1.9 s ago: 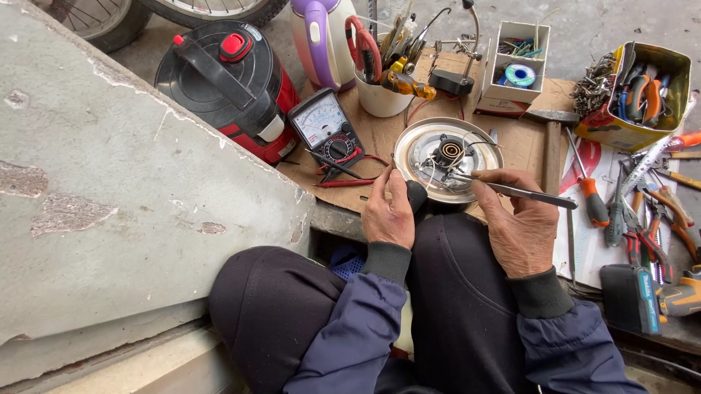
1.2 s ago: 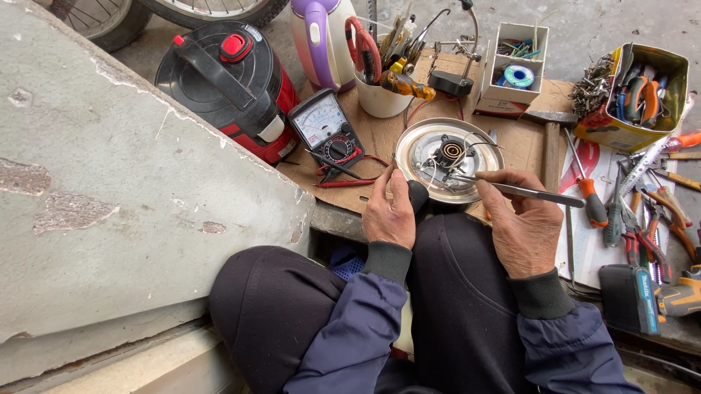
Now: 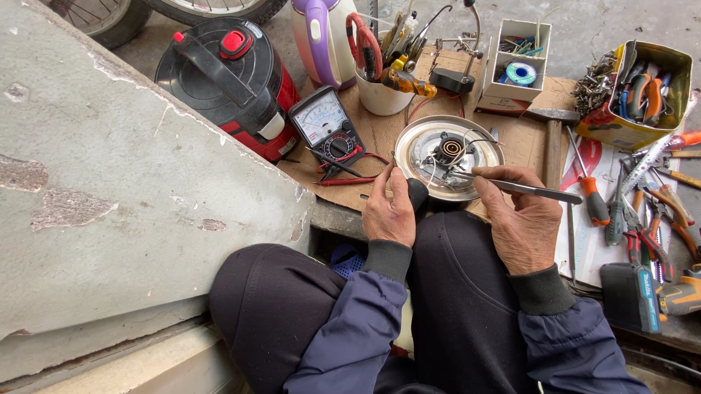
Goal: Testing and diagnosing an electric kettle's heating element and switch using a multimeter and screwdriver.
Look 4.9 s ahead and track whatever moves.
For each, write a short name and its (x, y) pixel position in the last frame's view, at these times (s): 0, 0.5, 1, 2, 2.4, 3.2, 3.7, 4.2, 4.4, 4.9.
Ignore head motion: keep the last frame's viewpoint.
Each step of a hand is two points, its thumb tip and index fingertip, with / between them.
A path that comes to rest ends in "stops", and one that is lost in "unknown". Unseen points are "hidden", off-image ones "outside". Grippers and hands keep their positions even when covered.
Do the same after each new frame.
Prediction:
long metal tweezers: (517, 187) (518, 186) (524, 187) (555, 189) (562, 196) (598, 181) (562, 177) (557, 187) (540, 188) (524, 193)
left hand: (397, 169)/(393, 163) (397, 168)/(393, 164) (397, 170)/(392, 164) (398, 162)/(398, 152) (395, 168)/(398, 157) (383, 155)/(400, 157) (419, 166)/(401, 154) (412, 128)/(411, 129) (410, 126)/(411, 126) (402, 124)/(401, 125)
right hand: (474, 175)/(483, 174) (473, 176)/(483, 175) (478, 178)/(490, 176) (532, 181)/(539, 178) (538, 188)/(545, 185) (557, 164)/(569, 160) (519, 167)/(531, 161) (509, 180)/(519, 176) (497, 182)/(505, 173) (485, 186)/(490, 177)

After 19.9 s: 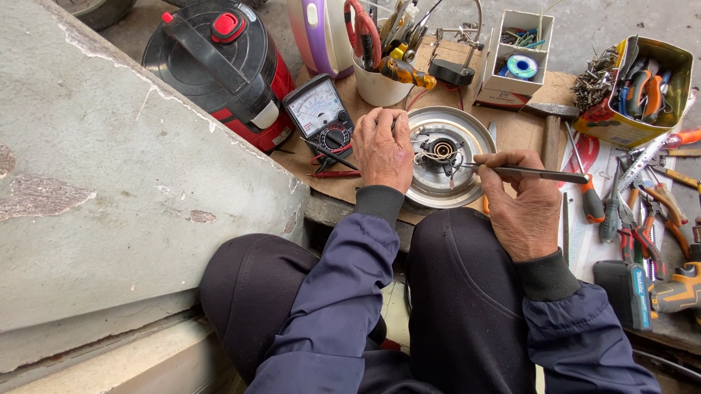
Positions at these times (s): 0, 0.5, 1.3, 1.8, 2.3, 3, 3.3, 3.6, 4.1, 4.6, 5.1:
steel electric kettle with exposed heating plate: (442, 156) (443, 156) (442, 158) (452, 176) (454, 175) (456, 169) (442, 170) (435, 175) (445, 164) (430, 158) (430, 144)
long metal tweezers: (522, 172) (522, 171) (532, 174) (596, 192) (589, 188) (660, 194) outside outside (538, 176) (515, 174) (511, 170)
left hand: (399, 117)/(400, 119) (400, 117)/(399, 120) (400, 118)/(398, 121) (435, 125)/(428, 122) (428, 116)/(410, 105) (424, 166)/(400, 147) (402, 153)/(398, 141) (410, 135)/(408, 132) (401, 138)/(385, 125) (378, 140)/(398, 126) (384, 120)/(402, 118)
right hand: (480, 165)/(489, 164) (478, 166)/(486, 165) (484, 164)/(495, 165) (563, 187)/(570, 186) (557, 185)/(563, 180) (624, 180)/(628, 180) outside (673, 201)/outside (491, 160)/(505, 158) (477, 161)/(488, 157) (471, 160)/(483, 149)

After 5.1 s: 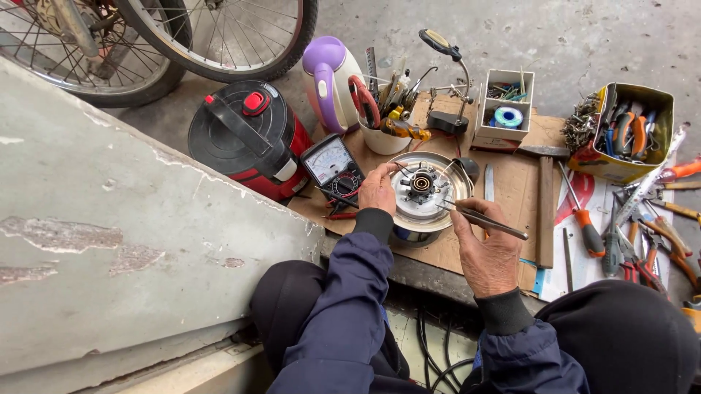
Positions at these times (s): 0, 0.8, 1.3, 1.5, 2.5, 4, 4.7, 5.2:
long metal tweezers: (484, 220) (477, 194) (480, 206) (481, 204) (487, 199) (483, 210) (492, 212) (490, 212)
left hand: (384, 173)/(400, 170) (385, 164)/(399, 158) (427, 190)/(403, 168) (425, 192)/(403, 169) (424, 194)/(403, 170) (428, 202)/(406, 177) stops
right hand: (451, 211)/(459, 203) (445, 188)/(453, 182) (447, 195)/(456, 189) (449, 196)/(459, 190) (456, 196)/(461, 191) (452, 200)/(453, 196) (464, 207)/(467, 199) (461, 208)/(465, 200)

